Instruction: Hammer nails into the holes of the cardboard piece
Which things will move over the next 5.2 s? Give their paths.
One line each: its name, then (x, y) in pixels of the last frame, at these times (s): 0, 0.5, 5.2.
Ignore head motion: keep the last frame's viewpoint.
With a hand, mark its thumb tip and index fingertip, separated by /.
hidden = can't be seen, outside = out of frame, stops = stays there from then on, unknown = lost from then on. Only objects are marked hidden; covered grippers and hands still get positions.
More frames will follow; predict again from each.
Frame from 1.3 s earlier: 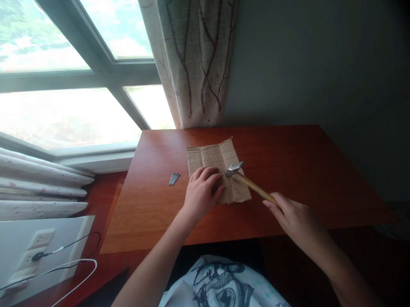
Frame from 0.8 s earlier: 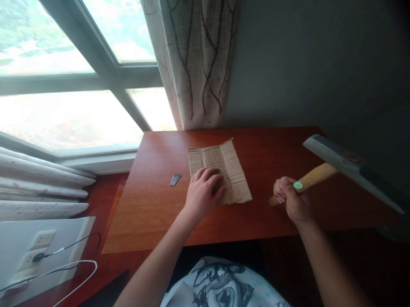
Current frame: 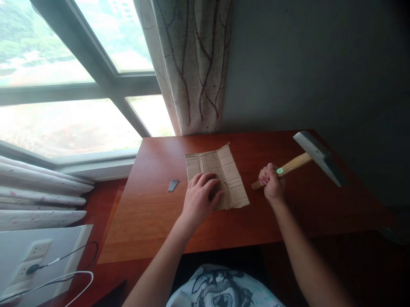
hammer with wooden handle: (299, 160) (296, 166) (267, 171)
left hand: (220, 191)/(220, 183) (212, 186)/(213, 177) (220, 181)/(222, 181)
right hand: (270, 165)/(270, 180) (269, 166)/(269, 182) (249, 175)/(254, 184)

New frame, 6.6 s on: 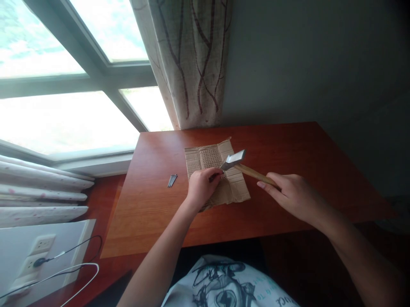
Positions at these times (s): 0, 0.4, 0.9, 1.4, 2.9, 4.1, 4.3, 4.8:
hammer with wooden handle: (249, 171) (247, 173) (248, 174) (251, 174) (245, 180) (306, 166) (304, 165) (286, 159)
left hand: (219, 175)/(222, 175) (219, 175)/(222, 176) (220, 177)/(222, 178) (219, 179)/(221, 175) (221, 183)/(221, 173) (220, 184)/(221, 173) (217, 181)/(218, 171) (170, 179)/(168, 180)
right hand: (259, 184)/(274, 193) (259, 185)/(274, 194) (259, 187)/(273, 195) (261, 187)/(276, 197) (254, 190)/(266, 198) (279, 164)/(276, 178) (277, 164)/(275, 178) (264, 162)/(266, 177)

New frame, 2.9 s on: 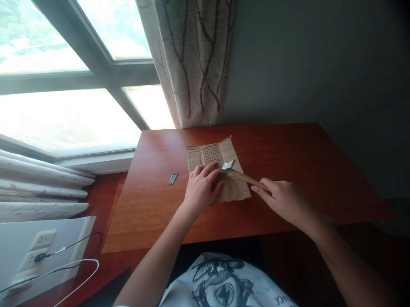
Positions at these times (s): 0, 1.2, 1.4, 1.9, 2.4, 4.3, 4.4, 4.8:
hammer with wooden handle: (246, 178) (307, 165) (305, 164) (287, 158) (291, 162) (288, 169) (289, 168) (280, 167)
small metal nail: hidden hidden hidden hidden (172, 177) (221, 171) stops
left hand: (222, 181)/(222, 172) (221, 182)/(222, 171) (218, 179)/(219, 169) (171, 177)/(170, 177) (172, 177)/(170, 179) (219, 174)/(220, 173) stops
right hand: (254, 189)/(267, 197) (280, 163)/(277, 177) (278, 162)/(276, 177) (265, 161)/(267, 175) (267, 162)/(269, 176) stops

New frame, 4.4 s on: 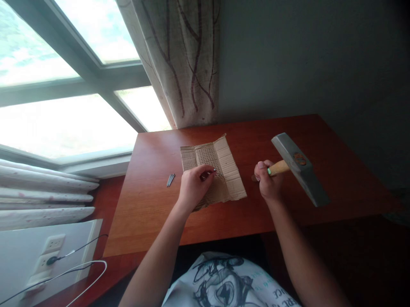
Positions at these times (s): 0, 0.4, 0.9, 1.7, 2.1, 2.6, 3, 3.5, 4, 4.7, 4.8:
hammer with wooden handle: (284, 165) (275, 165) (265, 164) (241, 171) (240, 171) (242, 170) (241, 173) (243, 173) (241, 175) (240, 176) (239, 178)
left hand: (213, 174)/(214, 174) (213, 174)/(214, 174) (214, 175)/(215, 175) (213, 176)/(215, 176) (213, 176)/(215, 176) (213, 176)/(215, 177) (214, 176)/(216, 177) (214, 178)/(215, 173) (217, 185)/(215, 169) stops

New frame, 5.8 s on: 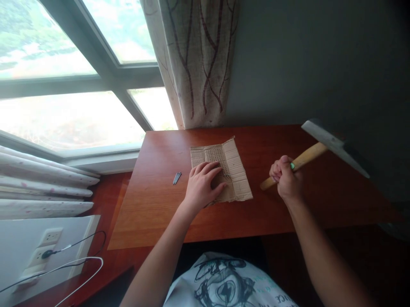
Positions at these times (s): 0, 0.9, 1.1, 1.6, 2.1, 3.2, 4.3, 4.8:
hammer with wooden handle: (309, 154) (294, 155) (290, 154) (291, 156) (291, 156) (292, 159) stops
small metal nail: hidden hidden hidden hidden (176, 176) (219, 170) (223, 172) (223, 172)
left hand: (225, 183)/(223, 169) (185, 167)/(184, 161) (168, 175)/(168, 176) (176, 175)/(173, 178) (178, 174)/(174, 178) (217, 172)/(218, 171) (220, 173)/(222, 172) (220, 172)/(222, 172)
right hand: (283, 156)/(283, 173) (269, 156)/(270, 172) (268, 155)/(268, 172) (268, 156)/(269, 172) stops

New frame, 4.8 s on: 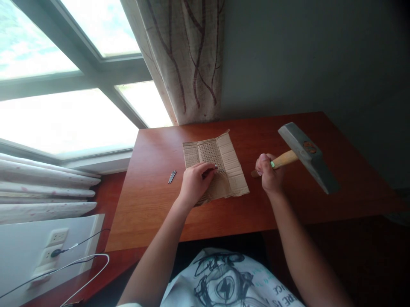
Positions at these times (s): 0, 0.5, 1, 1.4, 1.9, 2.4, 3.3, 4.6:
hammer with wooden handle: (288, 157) (274, 152) (244, 166) (243, 167) (242, 168) (240, 172) (245, 171) (240, 175)
left hand: (213, 170)/(216, 170) (214, 172)/(217, 172) (213, 172)/(217, 173) (214, 173)/(217, 173) (213, 173)/(217, 173) (213, 173)/(215, 175) (216, 180)/(216, 165) (216, 180)/(216, 165)
right hand: (263, 155)/(265, 172) (255, 165)/(262, 173) (252, 178)/(268, 186) (252, 178)/(269, 187) (250, 180)/(266, 187) (248, 182)/(262, 190) (253, 183)/(269, 194) (247, 185)/(260, 193)

